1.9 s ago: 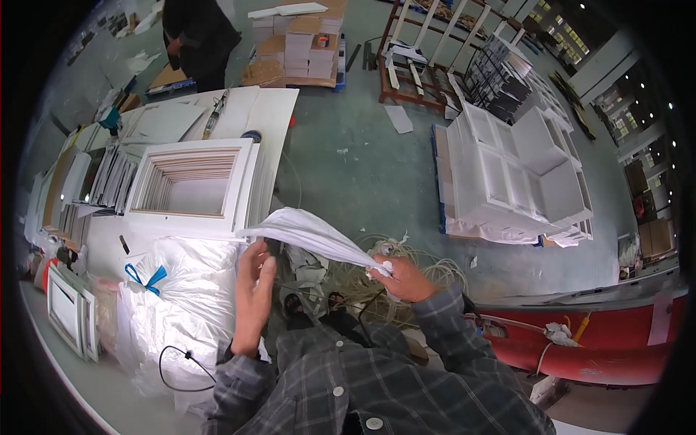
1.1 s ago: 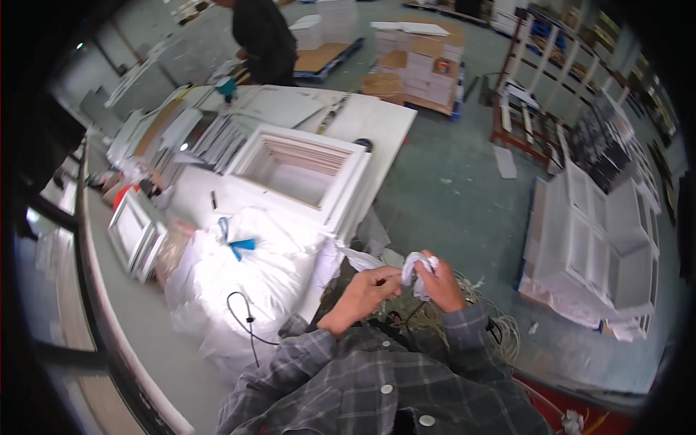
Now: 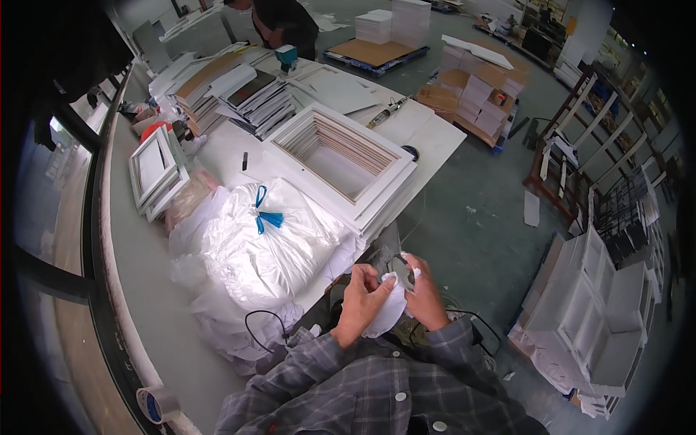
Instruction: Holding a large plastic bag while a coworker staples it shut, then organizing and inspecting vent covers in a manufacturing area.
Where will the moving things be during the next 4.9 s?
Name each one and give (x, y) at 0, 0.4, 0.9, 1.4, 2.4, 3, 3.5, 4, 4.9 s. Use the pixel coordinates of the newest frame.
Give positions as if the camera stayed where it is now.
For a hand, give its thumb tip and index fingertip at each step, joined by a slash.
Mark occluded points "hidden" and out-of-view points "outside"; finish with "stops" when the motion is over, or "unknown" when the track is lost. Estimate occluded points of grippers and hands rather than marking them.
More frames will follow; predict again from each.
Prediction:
white wiping rag: (388, 303) (381, 311) (380, 316) (355, 311) (383, 276) (396, 285) (347, 269) (391, 284) (356, 278)
left hand: (389, 281)/(373, 276) (382, 279)/(381, 278) (384, 292)/(390, 290) (349, 287)/(353, 283) (378, 284)/(379, 271) (389, 298)/(390, 288) (339, 267)/(336, 263) (383, 294)/(382, 285) (344, 264)/(340, 268)
right hand: (396, 287)/(405, 257) (395, 279)/(412, 241) (384, 289)/(404, 237) (397, 277)/(426, 236) (376, 297)/(382, 265) (382, 303)/(384, 275) (377, 305)/(378, 266) (387, 296)/(400, 257) (378, 289)/(419, 237)

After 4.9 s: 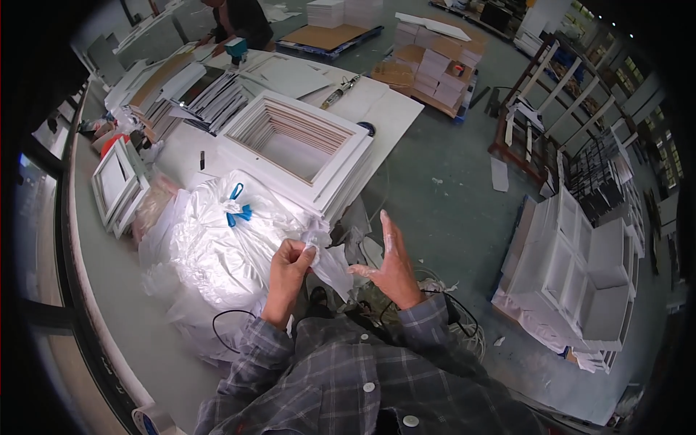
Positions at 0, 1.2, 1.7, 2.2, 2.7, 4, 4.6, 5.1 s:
white wiping rag: (328, 261) (336, 295) hidden hidden hidden hidden hidden hidden
large white plastic bag with blue tie: (234, 234) (234, 234) (234, 234) (234, 234) (234, 234) (187, 231) (168, 214) (169, 229)
left hand: (314, 248)/(311, 253) (340, 276)/(342, 273) (353, 300)/(354, 294) (290, 263)/(291, 259) (177, 285)/(177, 294) (111, 246)/(117, 236) (58, 206)/(72, 180) (63, 248)/(60, 222)
right hand: (352, 270)/(388, 212) (370, 267)/(389, 225) (318, 236)/(320, 202) (295, 223)/(292, 193) (234, 210)/(228, 177) (224, 201)/(223, 208) (252, 221)/(251, 227) (268, 229)/(264, 235)

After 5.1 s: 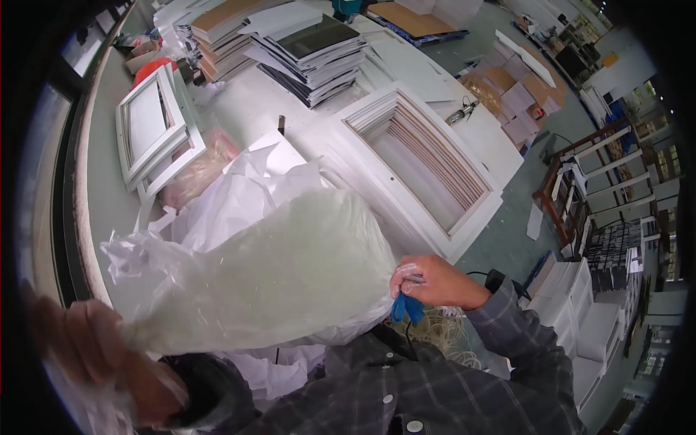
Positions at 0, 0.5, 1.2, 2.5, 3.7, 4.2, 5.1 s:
large white plastic bag with blue tie: (283, 272) (277, 269) (293, 256) (296, 252) (297, 247) (303, 244) (256, 297)
left hand: (85, 329)/(66, 285) (67, 277)/(50, 246) (156, 182)/(164, 173) (200, 208)/(201, 207) (206, 198)/(205, 200) (208, 197)/(206, 199) (52, 259)/(67, 236)
right hand: (406, 287)/(399, 291) (404, 288)/(396, 292) (374, 282)/(370, 287) (373, 270)/(369, 275) (368, 258)/(364, 262) (366, 249)/(365, 243) (377, 352)/(382, 353)

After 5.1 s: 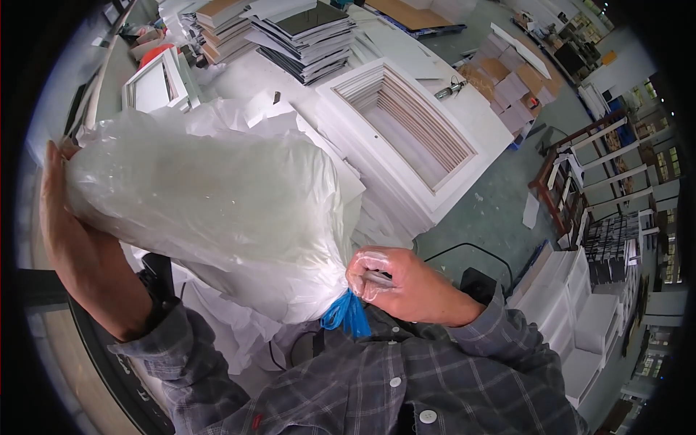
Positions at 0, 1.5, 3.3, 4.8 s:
large white plastic bag with blue tie: (234, 212) (287, 218) (282, 227) (283, 225)
left hand: (58, 155)/(76, 142) (220, 173)/(211, 176) (202, 178)/(194, 175) (341, 325)/(337, 324)
right hand: (356, 284)/(360, 285) (350, 245)/(345, 243) (337, 258)/(337, 254) (480, 257)/(471, 256)

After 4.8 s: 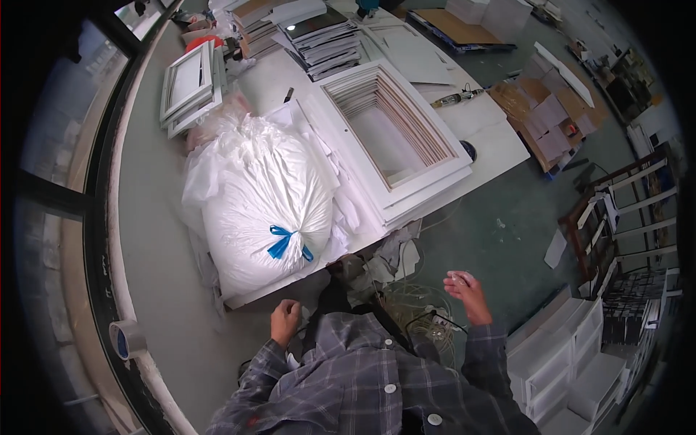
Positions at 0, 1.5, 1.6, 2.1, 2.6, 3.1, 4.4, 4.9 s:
left hand: (298, 307)/(297, 306) (296, 308)/(299, 308) (297, 307)/(299, 307) (295, 298)/(297, 300) (300, 307)/(304, 300) (283, 306)/(282, 297) (377, 306)/(381, 295) (429, 308)/(430, 304)
right hand: (454, 275)/(447, 273) (462, 298)/(460, 295) (465, 297)/(462, 294) (495, 308)/(493, 303) (524, 341)/(522, 333) (530, 273)/(527, 270) (565, 235)/(568, 229) (577, 238)/(575, 234)

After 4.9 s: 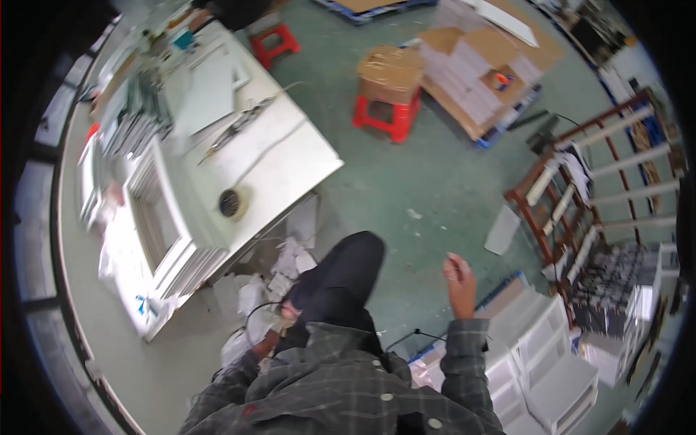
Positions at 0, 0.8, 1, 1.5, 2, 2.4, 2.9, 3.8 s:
crumpled white sheet: hidden (239, 301) (239, 301) (239, 301) (239, 301) (239, 301) (239, 301) (249, 283)
left hand: (282, 337)/(286, 332) (376, 326)/(382, 328) (391, 348)/(396, 348) (308, 383)/(304, 383) (208, 334)/(210, 336) (229, 315)/(220, 316) (232, 288)/(233, 290) (245, 272)/(244, 270)
right hand: (448, 266)/(451, 256) (506, 244)/(503, 245) (492, 222)/(489, 220) (425, 203)/(421, 203) (363, 249)/(363, 248) (365, 258)/(367, 245) (373, 235)/(377, 233) (316, 251)/(321, 248)

